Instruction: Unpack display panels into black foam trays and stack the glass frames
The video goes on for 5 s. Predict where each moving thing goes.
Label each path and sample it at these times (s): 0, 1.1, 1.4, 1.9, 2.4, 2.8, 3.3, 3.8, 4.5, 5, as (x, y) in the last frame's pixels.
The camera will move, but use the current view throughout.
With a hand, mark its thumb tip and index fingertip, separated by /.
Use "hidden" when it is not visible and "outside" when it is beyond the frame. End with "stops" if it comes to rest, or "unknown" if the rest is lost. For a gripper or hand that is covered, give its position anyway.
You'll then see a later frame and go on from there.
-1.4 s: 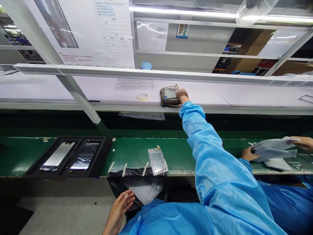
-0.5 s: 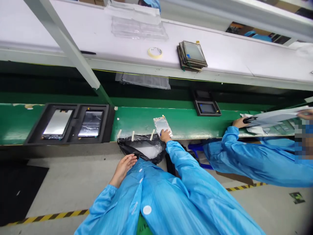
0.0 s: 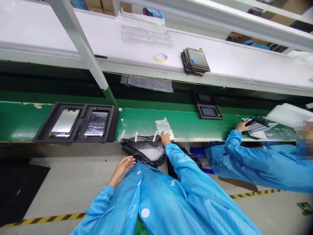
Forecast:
gold-edged glass frame: (165, 129) (164, 131) (164, 131) (163, 131) (162, 130) (162, 129) (160, 130) (160, 130) (159, 133) (160, 134)
left hand: (131, 159)/(132, 157) (144, 156)/(144, 155) (157, 145)/(156, 146) (162, 138)/(161, 138) (162, 140)/(161, 138) (163, 139)/(162, 136) (161, 138)/(159, 138) (161, 138)/(159, 138) (159, 142)/(156, 141) (159, 142)/(156, 141)

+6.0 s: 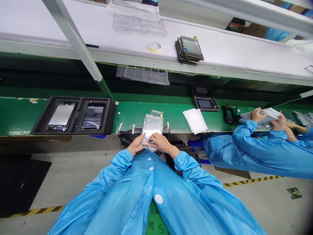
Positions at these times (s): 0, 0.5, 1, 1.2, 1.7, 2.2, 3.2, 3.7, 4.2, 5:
gold-edged glass frame: (153, 130) (147, 132) (151, 146) (151, 152) (142, 138) (139, 142) (114, 146) (124, 161) (138, 154) (201, 65)
clear protective film: hidden hidden (152, 143) (160, 131) (179, 123) (158, 135) (150, 143) hidden hidden hidden
left hand: (147, 133)/(151, 134) (144, 147)/(146, 135) (142, 151)/(146, 148) (137, 152)/(143, 150) (129, 148)/(132, 143) (128, 153)/(133, 148) (115, 149)/(112, 153) (125, 164)/(123, 169) (136, 154)/(136, 159) (151, 142)/(153, 142)
right hand: (149, 144)/(149, 141) (144, 144)/(145, 144) (144, 138)/(144, 138) (165, 119)/(166, 120) (182, 127)/(181, 129) (154, 133)/(155, 136) (156, 146)/(155, 146) unknown

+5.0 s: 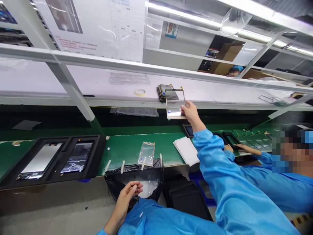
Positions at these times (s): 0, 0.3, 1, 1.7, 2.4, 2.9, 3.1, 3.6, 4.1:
gold-edged glass frame: (176, 104) (171, 89) (168, 90) stops
gold-edged glass frame: (147, 154) (147, 154) (146, 153) (148, 153) (133, 168) (132, 175) (129, 182) (122, 188) (122, 193)
clear protective film: hidden hidden hidden hidden hidden (126, 177) (122, 182) (143, 151) (121, 166)
left hand: (136, 184)/(139, 183) (128, 181)/(131, 180) (131, 173)/(132, 174) (117, 191)/(119, 191) (121, 173)/(131, 173) (114, 177)/(125, 173) (110, 206)/(122, 180) (104, 204)/(113, 191) (108, 207)/(114, 196)
right hand: (180, 105)/(183, 101) (175, 89)/(176, 88) (145, 152)/(144, 142) (148, 162)/(146, 157) (122, 200)/(124, 185) (125, 184)/(126, 185) (123, 176)/(125, 177) (148, 155)/(149, 153) (136, 169)/(135, 172)

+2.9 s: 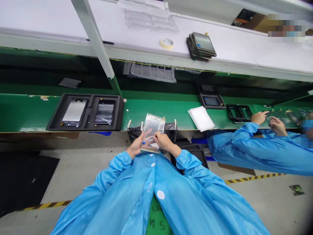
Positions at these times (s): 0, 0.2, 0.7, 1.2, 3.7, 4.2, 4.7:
gold-edged glass frame: (153, 133) (152, 138) (147, 141) (148, 144) (153, 144) (175, 115) (200, 41)
clear protective film: (153, 133) (153, 135) (172, 112) (153, 123) hidden hidden hidden
left hand: (145, 131)/(151, 130) (148, 149)/(152, 134) (142, 147)/(145, 141) (144, 149)/(146, 143) (161, 142)/(159, 143) (183, 126)/(182, 124) (170, 140)/(166, 139)
right hand: (153, 138)/(153, 138) (153, 131)/(155, 132) (178, 116)/(177, 115) (169, 126)/(165, 129) unknown

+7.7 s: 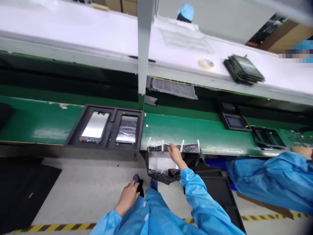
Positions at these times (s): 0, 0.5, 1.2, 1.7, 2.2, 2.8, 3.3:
black display panel: (151, 101) (153, 98) (162, 99) (137, 127) (92, 123) (91, 122) (92, 125)
left hand: (136, 193)/(139, 184) (122, 187)/(125, 179) (121, 168)/(123, 161) (102, 138)/(105, 134) (89, 123)/(90, 119) (89, 126)/(90, 122) (88, 130)/(90, 126)
right hand: (169, 149)/(168, 144) (157, 106)/(155, 102) (165, 102)/(165, 101) (147, 129)/(149, 128) (102, 126)/(105, 125) (96, 136)/(102, 131) (92, 142)/(96, 136)

